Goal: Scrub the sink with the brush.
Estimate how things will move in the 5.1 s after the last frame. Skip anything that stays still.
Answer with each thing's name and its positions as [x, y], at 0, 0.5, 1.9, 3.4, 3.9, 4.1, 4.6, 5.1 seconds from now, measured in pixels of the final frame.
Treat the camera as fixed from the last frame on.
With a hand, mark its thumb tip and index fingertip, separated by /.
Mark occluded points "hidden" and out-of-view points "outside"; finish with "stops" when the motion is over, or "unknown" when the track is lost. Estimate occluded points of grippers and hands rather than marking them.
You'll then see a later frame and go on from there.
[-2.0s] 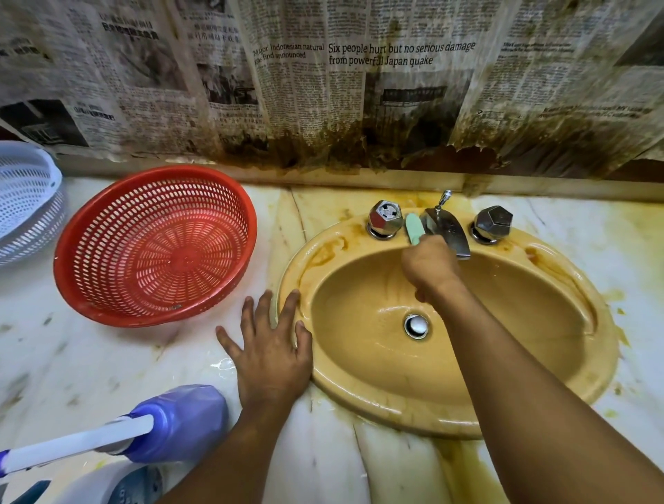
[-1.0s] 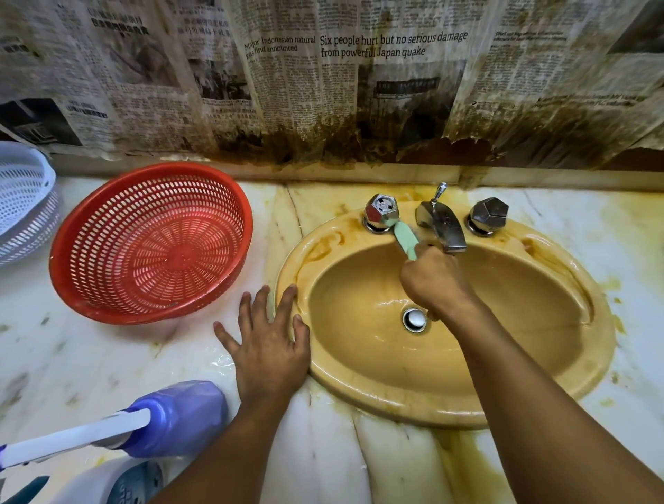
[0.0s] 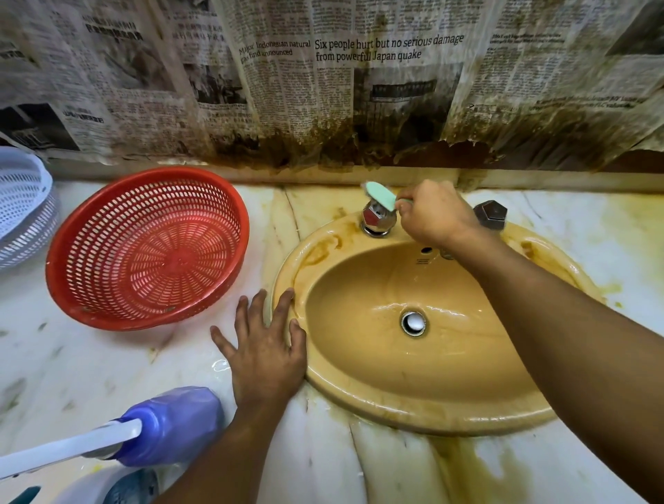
mint green scrub brush: [382, 196] [399, 207] [395, 239] [348, 219] [352, 212] [353, 203] [350, 211] [355, 198]
right hand: [402, 200]/[395, 206] [420, 203]/[414, 200] [421, 235]/[419, 232] [359, 244]/[359, 237] [345, 237]/[350, 235] [341, 228]/[348, 224] [341, 239]/[352, 227] [343, 224]/[351, 217]

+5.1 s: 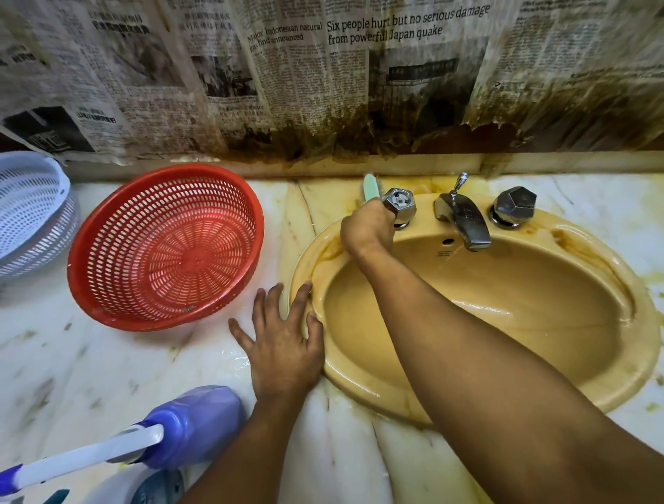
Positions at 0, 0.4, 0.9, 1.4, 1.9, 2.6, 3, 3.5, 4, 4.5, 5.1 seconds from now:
mint green scrub brush: [371, 189] [368, 210] [406, 251] [347, 243] [332, 274] [347, 243] [326, 267] [324, 269] [325, 315] [349, 229] [363, 229]
left hand: [309, 315]/[303, 282] [309, 314]/[301, 280] [305, 314]/[294, 279] [294, 357]/[282, 318] [292, 360]/[281, 322] [295, 356]/[279, 317] stops
right hand: [360, 217]/[368, 209] [368, 235]/[374, 227] [429, 267]/[423, 243] [365, 251]/[361, 254] [358, 278]/[355, 283] [370, 245]/[367, 242] [350, 265]/[344, 263] [348, 273]/[344, 270] [351, 309]/[342, 308] [363, 237]/[359, 240] [381, 234]/[381, 234]

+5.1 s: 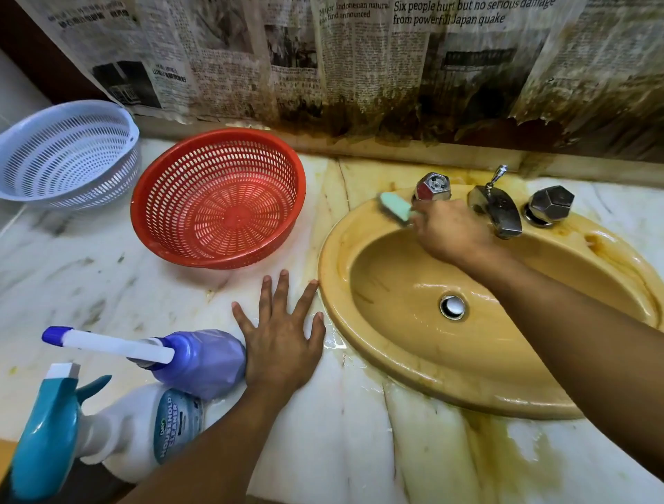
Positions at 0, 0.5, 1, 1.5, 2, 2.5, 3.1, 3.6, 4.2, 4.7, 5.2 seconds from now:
mint green scrub brush: [397, 207] [347, 255] [344, 285] [341, 311] [363, 336] [419, 380] [416, 387] [379, 389] [463, 422] [454, 404] [472, 411]
left hand: [318, 311]/[308, 277] [316, 315]/[307, 279] [316, 315]/[306, 280] [310, 315]/[306, 283] [311, 318]/[309, 285] [326, 327]/[326, 286] [325, 327]/[322, 286] [320, 327]/[321, 288] [331, 331]/[325, 288] [338, 347]/[348, 307] [348, 350]/[350, 309]
right hand: [415, 212]/[414, 214] [369, 263]/[361, 257] [369, 287]/[359, 278] [355, 328]/[346, 307] [377, 368]/[369, 345] [434, 427]/[431, 387] [431, 432]/[427, 390] [408, 429]/[395, 386] [505, 462]/[483, 417] [474, 448]/[468, 406] [483, 455]/[480, 413]

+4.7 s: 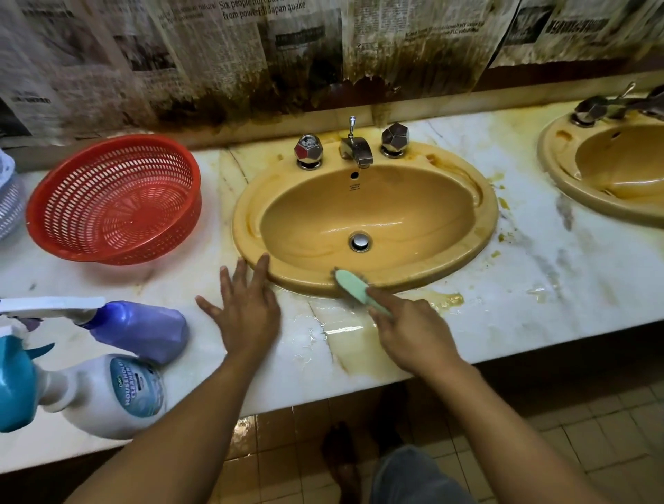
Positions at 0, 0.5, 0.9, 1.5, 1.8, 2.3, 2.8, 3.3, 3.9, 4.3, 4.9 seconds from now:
mint green scrub brush: [354, 287] [367, 287] [431, 270] [478, 279] [474, 252] [472, 246] [498, 240] [507, 243] [512, 218] [513, 238] [518, 209]
left hand: [265, 287]/[262, 253] [272, 285]/[263, 253] [286, 291]/[282, 262] [292, 291]/[281, 264] [305, 299]/[288, 271] [322, 299]/[296, 272] [320, 301]/[296, 273] [327, 287]/[307, 269] [325, 284]/[310, 271] [317, 279]/[304, 267] [314, 277]/[303, 265]
right hand: [372, 308]/[365, 286] [380, 311]/[375, 288] [443, 293]/[440, 276] [492, 301]/[484, 284] [492, 274]/[480, 256] [493, 262]/[481, 247] [514, 259]/[504, 242] [507, 262]/[504, 258] [520, 237]/[521, 236] [531, 252]/[519, 241] [540, 220]/[522, 214]

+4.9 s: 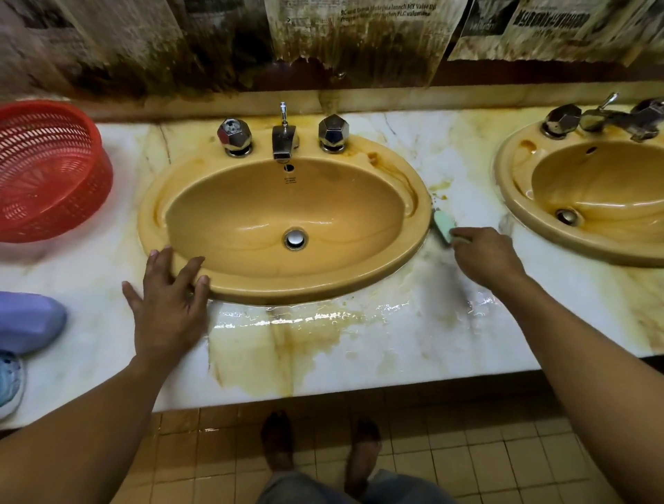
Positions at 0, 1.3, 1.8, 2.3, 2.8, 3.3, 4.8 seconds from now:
mint green scrub brush: [444, 225] [432, 184] [441, 216] [407, 221] [414, 205] [386, 258] [413, 194]
right hand: [463, 241]/[451, 231] [452, 193]/[439, 192] [455, 228]/[444, 222] [428, 234]/[414, 224] [434, 208]/[421, 202] [413, 265]/[396, 259] [431, 204]/[422, 196]

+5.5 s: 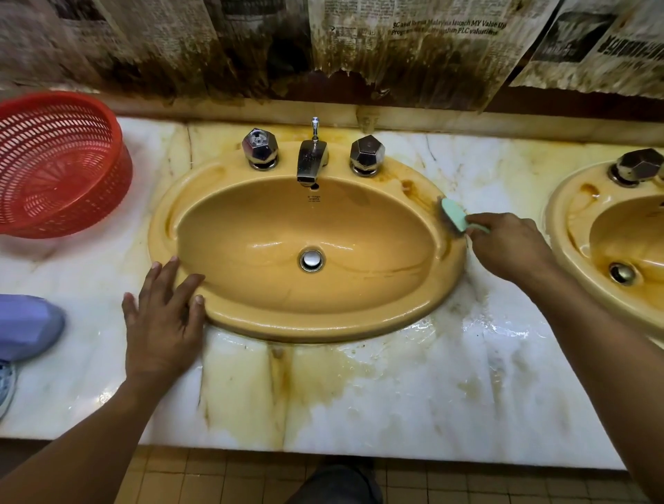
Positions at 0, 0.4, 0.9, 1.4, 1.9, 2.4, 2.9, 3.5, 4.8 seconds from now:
mint green scrub brush: [454, 215] [450, 249] [440, 219] [407, 197] [396, 188] [393, 169] [389, 152] [395, 180] [351, 161]
right hand: [471, 230]/[458, 222] [469, 264]/[459, 251] [461, 229]/[449, 221] [431, 201]/[420, 195] [420, 191]/[410, 184] [411, 172]/[404, 165] [391, 149]/[385, 143] [415, 181]/[404, 175] [374, 160]/[361, 147]

